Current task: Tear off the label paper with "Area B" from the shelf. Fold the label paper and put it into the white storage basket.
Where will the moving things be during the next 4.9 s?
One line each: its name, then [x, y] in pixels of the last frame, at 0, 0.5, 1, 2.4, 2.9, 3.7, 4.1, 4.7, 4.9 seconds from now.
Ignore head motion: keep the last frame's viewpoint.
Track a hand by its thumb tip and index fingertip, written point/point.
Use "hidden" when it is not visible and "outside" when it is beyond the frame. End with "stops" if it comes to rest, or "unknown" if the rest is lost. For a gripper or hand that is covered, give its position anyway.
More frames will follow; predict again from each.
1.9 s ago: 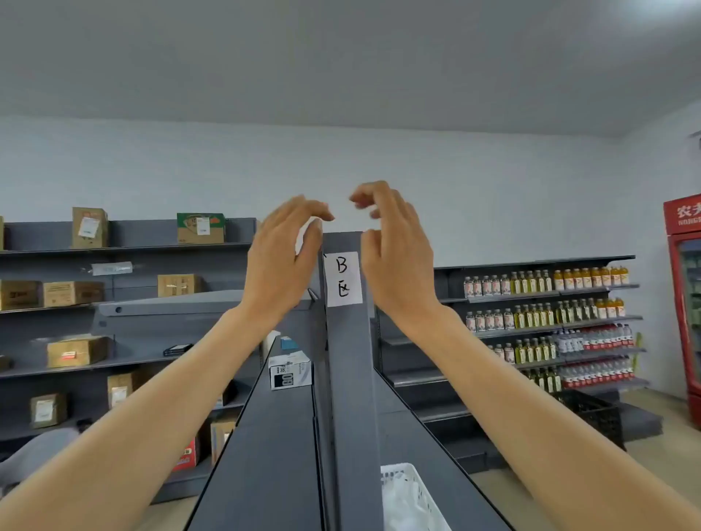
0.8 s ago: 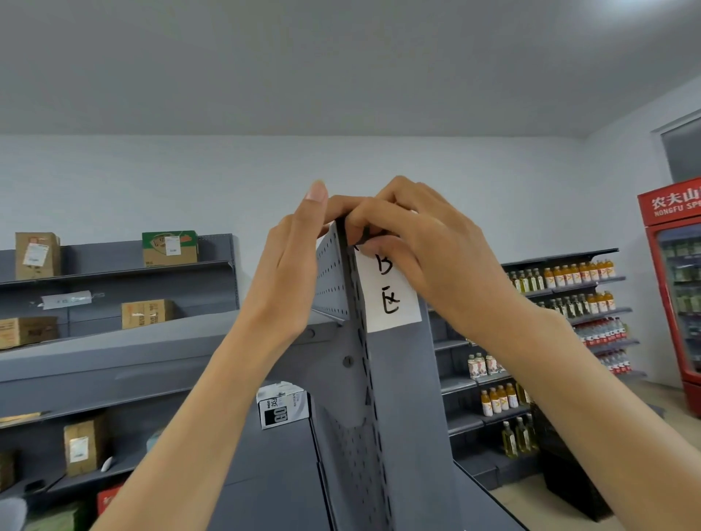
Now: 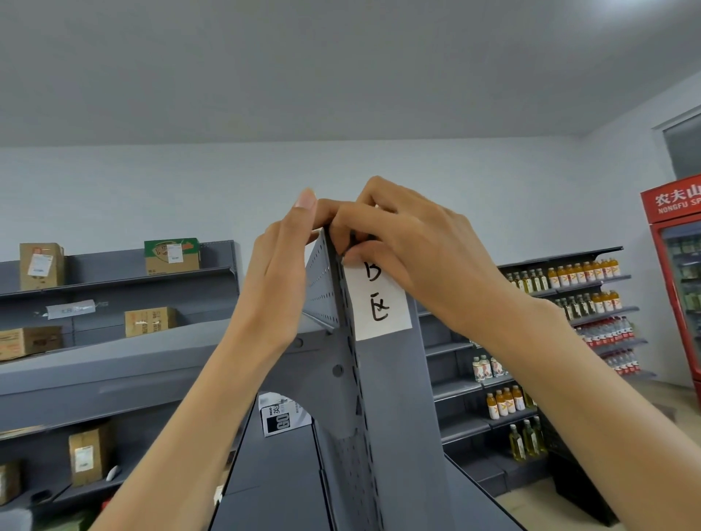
white paper label marked B区: [377, 294] [380, 292] [385, 292] [511, 357] [520, 436] [540, 439] [544, 474] [534, 500] [537, 511]
left hand: [304, 195]/[370, 231] [301, 196]/[369, 212] [305, 194]/[371, 208] [485, 324]/[441, 299] [487, 413]/[447, 389] [524, 444]/[524, 447] [524, 445]/[514, 472] [518, 514]/[532, 521] [499, 507]/[554, 516]
right hand: [351, 245]/[345, 241] [351, 236]/[359, 243] [379, 253]/[378, 261] [476, 312]/[478, 309] [519, 480]/[501, 403] [532, 446]/[545, 443] [537, 445]/[535, 451] [564, 500]/[568, 503] [549, 501]/[551, 495]

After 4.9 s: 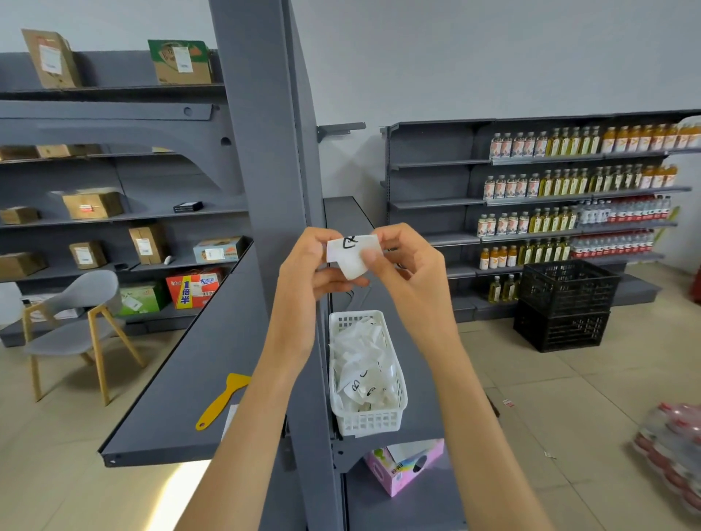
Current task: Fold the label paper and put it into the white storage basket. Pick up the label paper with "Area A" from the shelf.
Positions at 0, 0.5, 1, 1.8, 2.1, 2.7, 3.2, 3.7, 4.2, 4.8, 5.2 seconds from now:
white paper label marked B区: [353, 254] [354, 266] [375, 265] [378, 348] hidden hidden hidden hidden hidden hidden hidden
white paper label marked A区: [230, 422] [230, 422] [230, 422] [230, 422] [230, 422] [230, 422] [230, 422] [235, 414] [210, 385] [214, 379] [266, 391]
left hand: [321, 244]/[350, 251] [354, 268]/[348, 259] [368, 262]/[367, 252] [375, 343]/[384, 335] [360, 343]/[381, 325] [225, 301]/[224, 314] [232, 437]/[239, 405] [237, 427]/[230, 415] [190, 399]/[193, 395] [212, 356]/[203, 337] [279, 362]/[277, 369]
right hand: [366, 251]/[364, 246] [376, 264]/[353, 259] [377, 265]/[389, 255] [378, 353]/[380, 343] [394, 342]/[382, 345] [241, 287]/[240, 332] [236, 447]/[237, 409] [240, 422]/[239, 420] [217, 385]/[211, 376] [228, 363]/[226, 345] [287, 367]/[286, 375]

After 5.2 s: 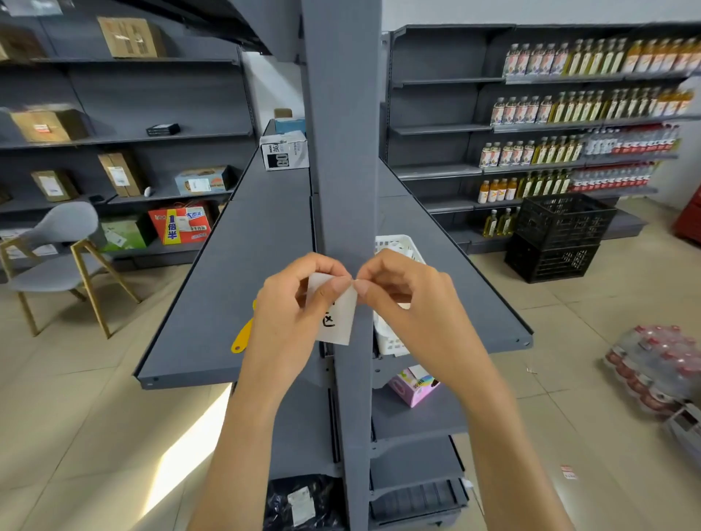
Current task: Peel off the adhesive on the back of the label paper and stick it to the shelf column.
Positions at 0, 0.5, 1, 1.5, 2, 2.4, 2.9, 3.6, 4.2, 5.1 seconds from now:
white paper label marked A区: [331, 309] [388, 318] [417, 306] [428, 292] [424, 283] [434, 266] [400, 241] [391, 232] [381, 172] [341, 118]
translucent label backing paper: hidden hidden hidden [451, 312] [443, 296] [437, 287] [428, 268] [421, 272] hidden hidden
left hand: [346, 277]/[347, 285] [396, 290]/[407, 301] [436, 295]/[432, 299] [426, 290]/[428, 297] [425, 265]/[427, 280] [414, 253]/[416, 259] [357, 245]/[369, 251] [347, 231]/[357, 239] [352, 170]/[369, 174] [320, 72]/[336, 23]
right hand: [357, 282]/[358, 290] [417, 294]/[415, 308] [447, 293]/[440, 307] [454, 297]/[448, 310] [453, 307]/[445, 317] [450, 296]/[445, 307] [451, 253]/[444, 265] [438, 220]/[427, 252] [418, 159]/[407, 180] [347, 125]/[370, 49]

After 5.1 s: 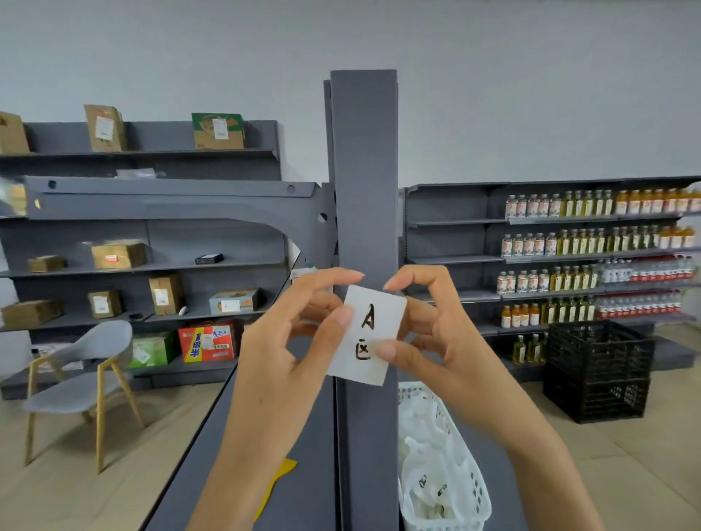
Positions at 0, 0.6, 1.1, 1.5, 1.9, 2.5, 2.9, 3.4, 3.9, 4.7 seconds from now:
white paper label marked A区: [366, 335] [350, 216] [370, 142] [367, 150] stops
left hand: [350, 306]/[364, 275] [325, 188]/[333, 158] [346, 103]/[339, 116] [352, 98]/[335, 112] [356, 98]/[331, 105] [363, 126]/[335, 93] [371, 173]/[347, 93] [369, 172]/[359, 92] [349, 172]/[323, 97] [359, 181]/[344, 105]
right hand: [371, 338]/[389, 291] [366, 204]/[365, 164] [387, 96]/[393, 118] [379, 102]/[391, 120] [375, 108]/[395, 123] [368, 111]/[402, 94] [372, 160]/[395, 97] [342, 168]/[377, 92] [396, 204]/[430, 134] [357, 184]/[391, 103]

